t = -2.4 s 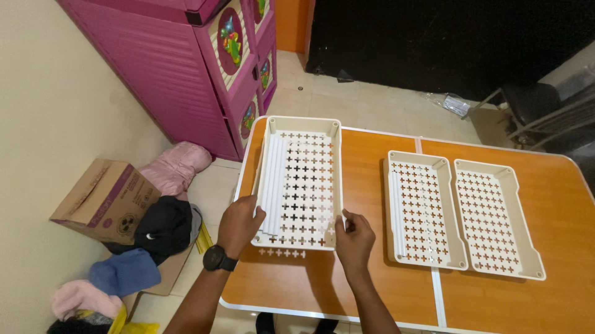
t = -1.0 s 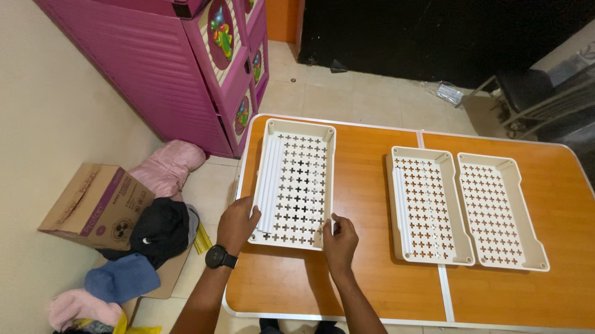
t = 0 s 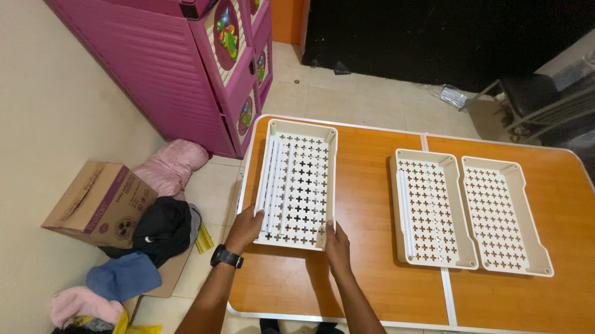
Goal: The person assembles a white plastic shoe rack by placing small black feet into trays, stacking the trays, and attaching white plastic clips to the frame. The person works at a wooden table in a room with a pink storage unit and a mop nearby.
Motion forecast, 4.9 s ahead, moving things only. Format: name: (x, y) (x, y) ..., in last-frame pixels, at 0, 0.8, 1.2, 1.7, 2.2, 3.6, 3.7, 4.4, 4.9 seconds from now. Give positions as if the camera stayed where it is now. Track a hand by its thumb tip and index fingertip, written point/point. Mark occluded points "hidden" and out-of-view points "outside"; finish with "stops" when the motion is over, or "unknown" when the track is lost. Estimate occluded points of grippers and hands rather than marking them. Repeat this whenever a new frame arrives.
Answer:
cream perforated tray with rods: (433, 209) (433, 209) (433, 209) (423, 214) (416, 214) (339, 195) (320, 192) (294, 177) (294, 175)
left hand: (262, 209)/(262, 211) (351, 224)/(330, 193) (404, 231)/(383, 201) (410, 222)/(398, 198) (396, 221)/(385, 214) (299, 209)/(296, 199) (280, 203)/(275, 196) (255, 185)/(255, 178) (257, 181)/(256, 175)
right hand: (329, 222)/(327, 219) (391, 235)/(393, 225) (436, 238)/(444, 228) (454, 226)/(465, 215) (451, 224)/(456, 224) (382, 200)/(388, 200) (363, 195)/(368, 195) (331, 184)/(337, 185) (330, 182)/(335, 183)

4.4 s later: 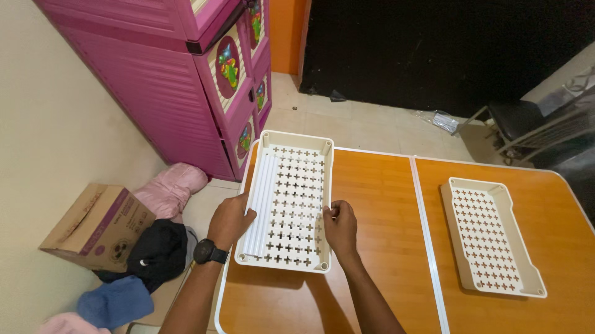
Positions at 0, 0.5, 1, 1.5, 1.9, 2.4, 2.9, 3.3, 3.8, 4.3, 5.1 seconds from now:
left hand: (251, 210)/(251, 203) (253, 206)/(252, 200) (254, 209)/(253, 203) (249, 208)/(250, 213) (250, 208)/(252, 213) (244, 198)/(239, 189) (340, 237)/(328, 204) (424, 275)/(407, 237) (497, 270)/(473, 240) (476, 258)/(453, 238) (470, 258)/(464, 243)
right hand: (326, 208)/(332, 209) (325, 206)/(330, 207) (325, 211)/(330, 212) (329, 218)/(324, 216) (329, 219)/(321, 216) (347, 218)/(344, 215) (384, 240)/(389, 225) (444, 265)/(445, 246) (525, 266)/(517, 249) (533, 258)/(546, 250) (539, 268)/(535, 260)

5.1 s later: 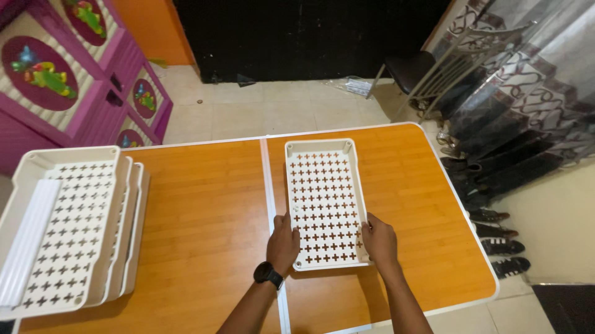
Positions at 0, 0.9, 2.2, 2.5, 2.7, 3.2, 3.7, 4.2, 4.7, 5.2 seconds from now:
empty cream perforated tray: (326, 204) (118, 202) (85, 202) (89, 202) (91, 202) (92, 201) (93, 202) (93, 205) (96, 204) (117, 200)
left hand: (295, 230)/(292, 215) (21, 251)/(32, 226) outside/(14, 210) (5, 229)/(22, 209) (9, 229)/(27, 212) (8, 228)/(27, 210) (9, 228)/(26, 211) (10, 229)/(27, 212) outside/(33, 213) (26, 230)/(72, 222)
right hand: (364, 223)/(363, 215) (171, 217)/(176, 207) (117, 221)/(124, 214) (118, 219)/(126, 210) (119, 219)/(126, 209) (124, 222)/(128, 211) (120, 225)/(126, 214) (120, 227)/(126, 215) (133, 225)/(135, 215) (150, 220)/(156, 208)

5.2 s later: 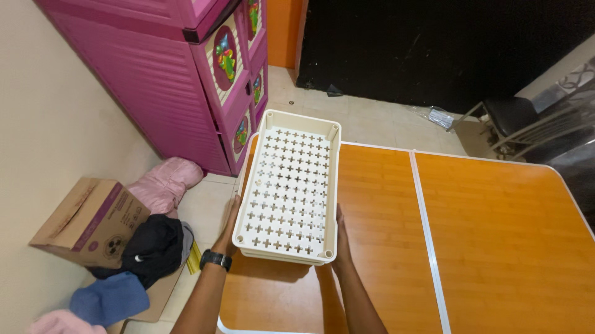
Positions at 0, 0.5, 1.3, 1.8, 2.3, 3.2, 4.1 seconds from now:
empty cream perforated tray: (291, 186) (292, 187) (289, 196) (304, 206) (360, 229) outside outside
left hand: (235, 197)/(254, 197) (245, 202)/(265, 204) (247, 215)/(265, 216) (256, 225)/(272, 225) (301, 246)/(313, 248) outside outside
right hand: (342, 213)/(332, 202) (326, 203)/(305, 196) (326, 221)/(309, 213) (342, 243)/(328, 233) (408, 282)/(393, 264) outside outside

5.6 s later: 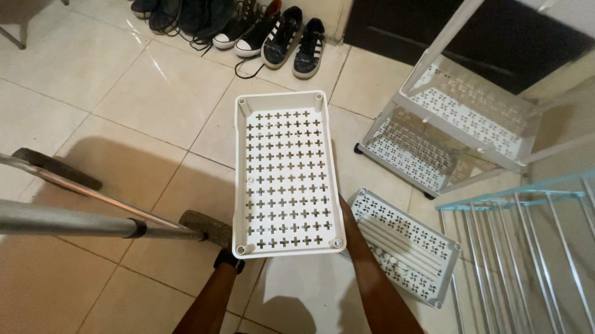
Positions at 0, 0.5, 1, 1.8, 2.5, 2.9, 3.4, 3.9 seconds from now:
cream perforated tray with rods: hidden (284, 235) (290, 239) (286, 249) stops
empty cream perforated tray: (287, 174) (277, 169) (284, 176) (285, 194) stops
white tiered rack on wheels: (470, 107) (470, 107) (470, 107) (470, 107) (470, 107) (493, 76) stops
left hand: (251, 218)/(257, 211) (255, 206)/(257, 199) (257, 203)/(257, 194) (236, 188)/(226, 163) (406, 112)/(392, 55) (439, 65)/(433, 13) (435, 52)/(438, 37) (452, 35)/(454, 32)
right hand: (331, 197)/(320, 190) (317, 186)/(309, 181) (315, 189)/(308, 187) (334, 180)/(335, 173) (579, 187)/outside (588, 144)/outside outside outside

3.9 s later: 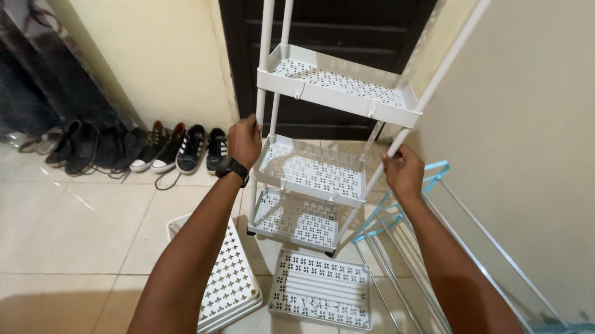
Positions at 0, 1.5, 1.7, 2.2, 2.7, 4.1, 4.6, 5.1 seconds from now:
white tiered rack on wheels: (321, 135) (5, 53) outside hidden hidden outside outside outside
right hand: (384, 155)/(391, 158) (178, 202)/(196, 150) outside unknown

